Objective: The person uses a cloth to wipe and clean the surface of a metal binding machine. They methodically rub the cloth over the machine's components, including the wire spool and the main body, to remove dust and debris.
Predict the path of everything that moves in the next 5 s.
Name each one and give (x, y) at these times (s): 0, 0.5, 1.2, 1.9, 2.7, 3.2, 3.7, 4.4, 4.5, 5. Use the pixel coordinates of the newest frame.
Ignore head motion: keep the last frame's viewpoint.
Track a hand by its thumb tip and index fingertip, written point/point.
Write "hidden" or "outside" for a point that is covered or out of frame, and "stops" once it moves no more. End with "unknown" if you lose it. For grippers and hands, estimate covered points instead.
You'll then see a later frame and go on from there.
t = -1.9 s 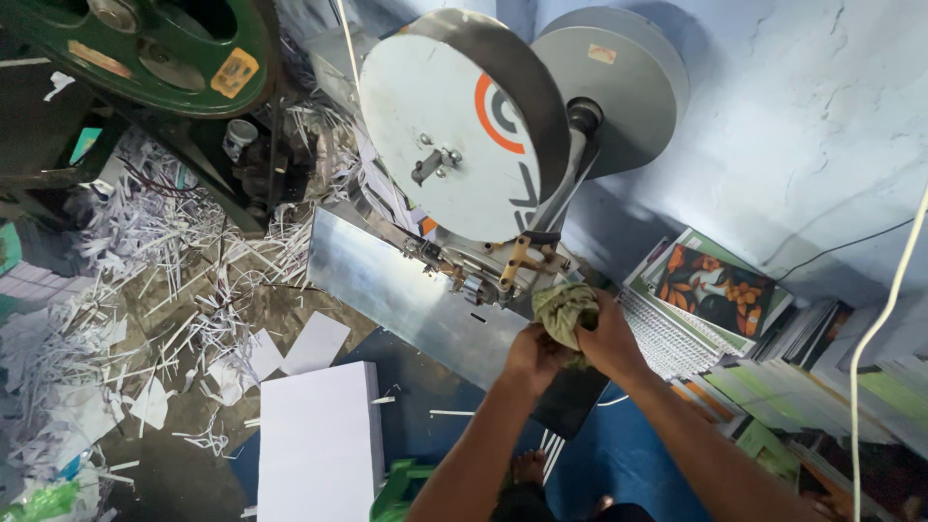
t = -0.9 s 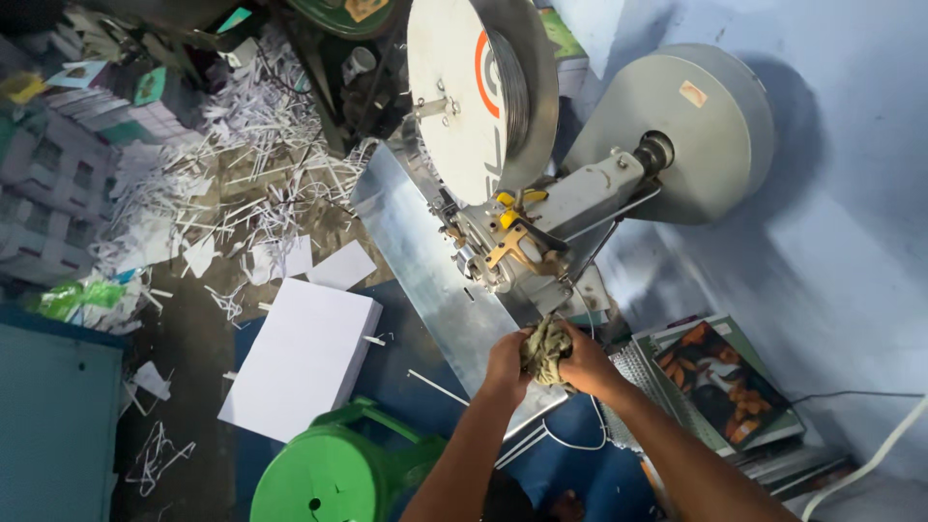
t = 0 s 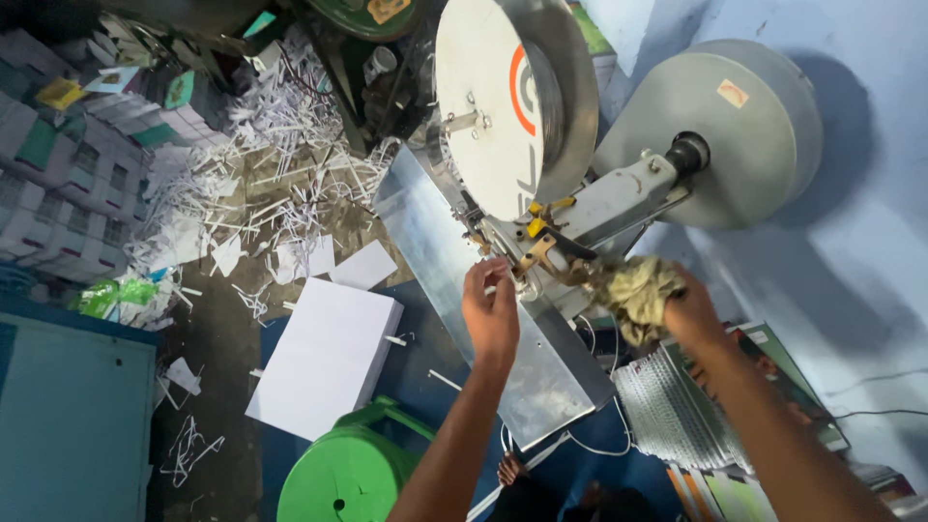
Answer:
olive green cloth: (639, 296) (646, 203) (606, 189) (607, 194) (600, 199) (592, 208) (594, 211) (615, 174) (600, 185) (586, 218)
left hand: (506, 278)/(505, 266) (565, 254)/(531, 239) (537, 266)/(512, 244) (530, 295)/(508, 267) (570, 263)/(528, 241) (577, 236)/(544, 228) (552, 244)/(522, 237) (530, 253)/(488, 246) (526, 254)/(481, 248) (535, 255)/(494, 254)
right hand: (647, 288)/(642, 267) (658, 208)/(657, 181) (619, 203)/(609, 161) (613, 206)/(611, 167) (616, 216)/(612, 174) (612, 218)/(592, 188) (609, 231)/(599, 184) (621, 186)/(619, 154) (610, 202)/(607, 165) (605, 241)/(594, 202)

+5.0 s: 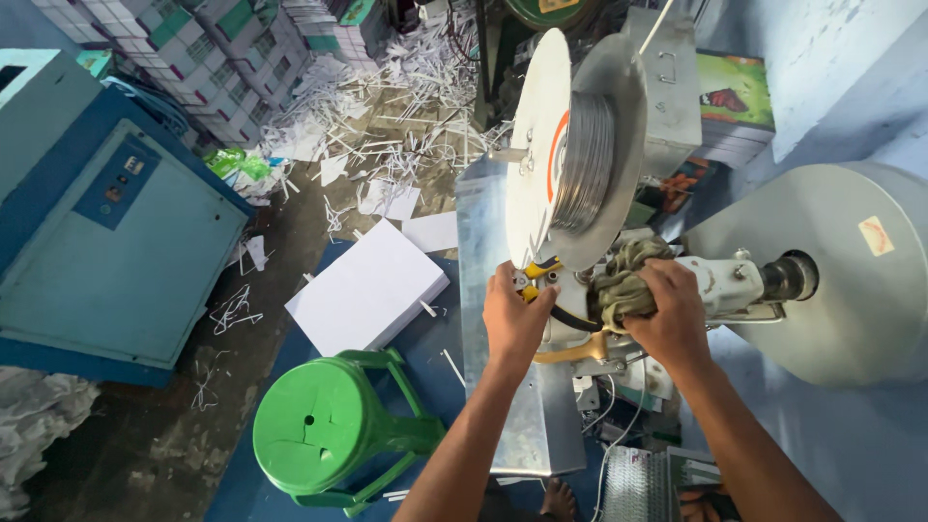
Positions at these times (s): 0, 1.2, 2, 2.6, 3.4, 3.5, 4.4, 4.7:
olive green cloth: (626, 284) (615, 284) (609, 288) (613, 284) (675, 297) (685, 288) (609, 270) (606, 272)
right hand: (633, 315)/(641, 273) (617, 309)/(621, 270) (621, 306)/(620, 267) (617, 301)/(622, 268) (681, 318)/(691, 277) (688, 310)/(704, 271) (627, 272)/(638, 243) (609, 277)/(637, 246)

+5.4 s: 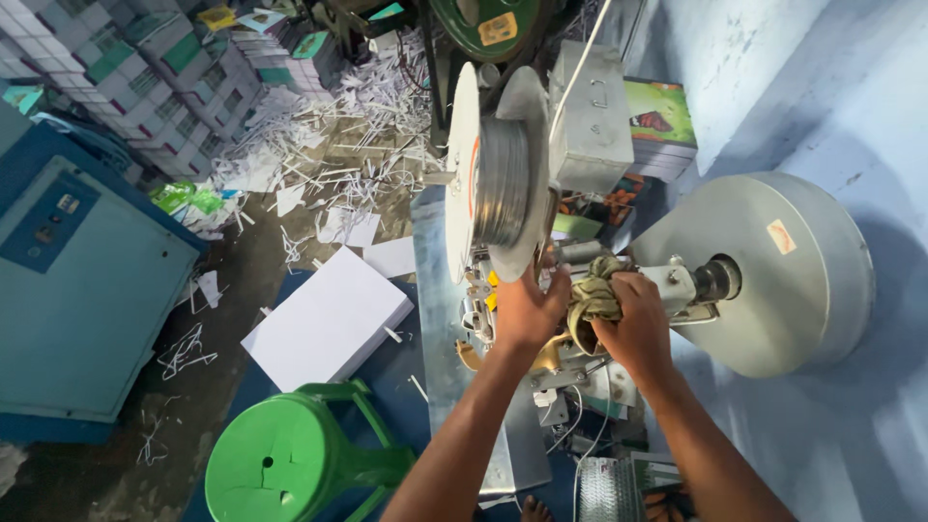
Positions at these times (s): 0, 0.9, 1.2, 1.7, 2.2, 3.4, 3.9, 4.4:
olive green cloth: (594, 299) (679, 298) (677, 292) (656, 302) (640, 299) (572, 298) (572, 291) (575, 289)
left hand: (565, 268)/(548, 237) (554, 257)/(553, 260) (554, 255)/(554, 258) (555, 257)/(556, 263) (551, 255)/(551, 262) (550, 252)/(543, 240) (555, 252)/(550, 243) (550, 256)/(549, 252)
right hand: (601, 318)/(611, 281) (680, 306)/(701, 282) (688, 295)/(703, 271) (656, 307)/(676, 301) (642, 303)/(652, 290) (582, 304)/(584, 294) (569, 305)/(575, 289) (588, 299)/(589, 279)

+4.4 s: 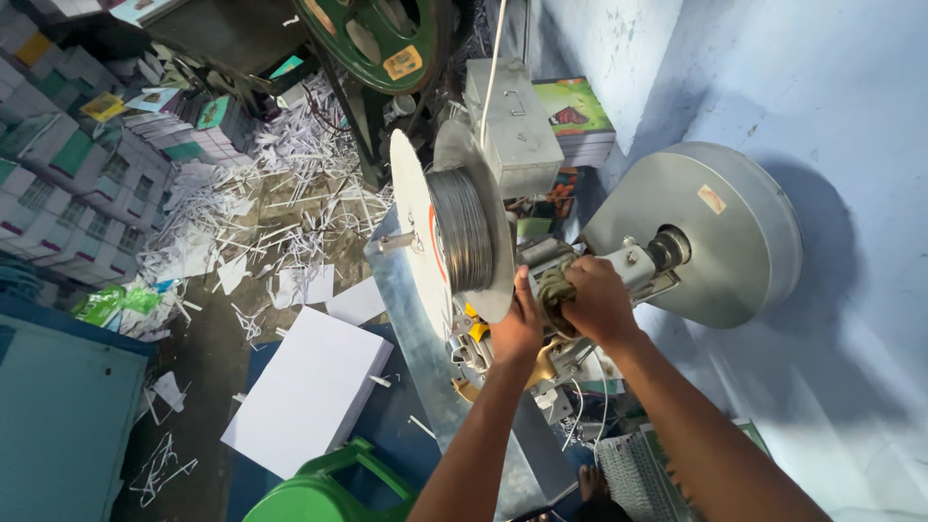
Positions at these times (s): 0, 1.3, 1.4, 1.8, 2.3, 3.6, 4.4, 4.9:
olive green cloth: (555, 294) (525, 291) (521, 293) (546, 311) (546, 316) (547, 314) (549, 318) (627, 251)
large wire spool: (455, 229) (416, 259) (410, 260) (408, 258) (400, 266) (402, 263) (402, 272) (418, 294)
left hand: (524, 273)/(521, 268) (501, 289)/(494, 282) (497, 286)/(496, 292) (498, 286)/(497, 291) (508, 322)/(461, 296) (433, 329)/(435, 324) (467, 327)/(455, 328) (592, 317)/(593, 299)
right hand: (570, 301)/(566, 281) (527, 290)/(533, 280) (529, 297)/(526, 280) (562, 328)/(545, 301) (560, 333)/(545, 305) (559, 332)/(545, 303) (563, 333)/(547, 308) (641, 258)/(637, 223)

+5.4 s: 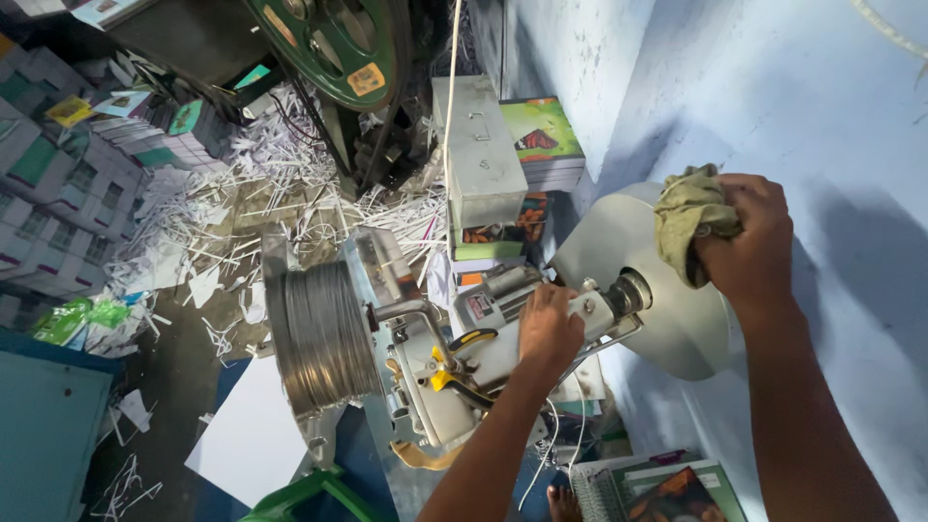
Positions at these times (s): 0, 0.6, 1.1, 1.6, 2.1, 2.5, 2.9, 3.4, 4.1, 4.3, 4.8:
olive green cloth: (690, 218) (712, 225) (700, 243) (684, 232) (676, 229) (668, 228) (653, 221) (633, 216) (613, 216) (607, 216) (594, 217)
left hand: (579, 317)/(575, 293) (667, 276)/(653, 271) (687, 241)/(676, 254) (667, 240)/(670, 251) (605, 263)/(595, 269) (595, 283)/(586, 288) stops
right hand: (694, 217)/(702, 197) (758, 186)/(746, 171) (699, 235)/(724, 201) (663, 290)/(701, 191) (667, 273)/(691, 203) (662, 271)/(685, 201) (657, 262)/(671, 193) (643, 251)/(649, 184) (624, 241)/(623, 183) (618, 238)/(617, 187) (609, 240)/(610, 190)

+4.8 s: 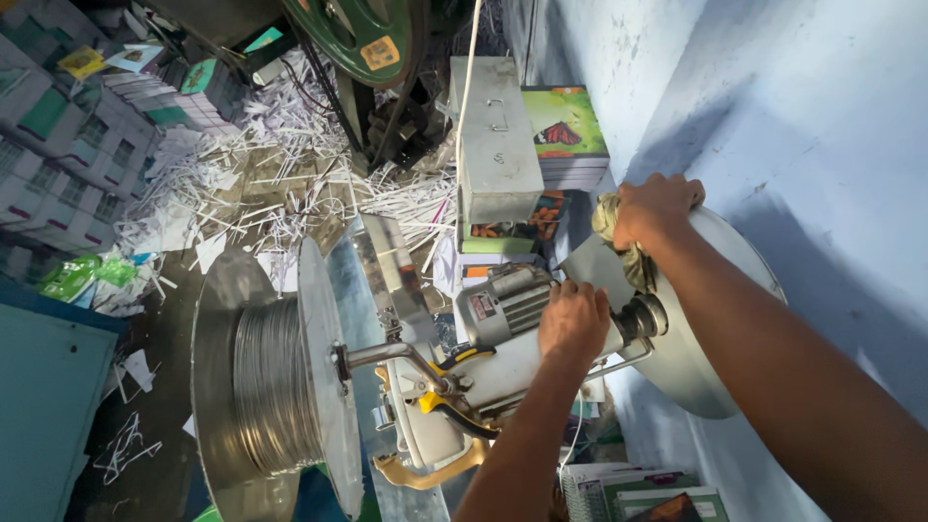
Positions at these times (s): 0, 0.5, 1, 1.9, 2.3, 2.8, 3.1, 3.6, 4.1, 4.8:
olive green cloth: (612, 225) (607, 228) (598, 235) (585, 242) (593, 231) (592, 225) (604, 223) (621, 220) (629, 232) (645, 233)
right hand: (625, 251)/(631, 198) (622, 246)/(629, 204) (614, 247)/(624, 211) (582, 262)/(611, 219) (599, 225)/(603, 204) (607, 220)/(603, 215) (619, 225)/(615, 205) (638, 237)/(607, 176) (643, 253)/(623, 212) (654, 258)/(647, 218)

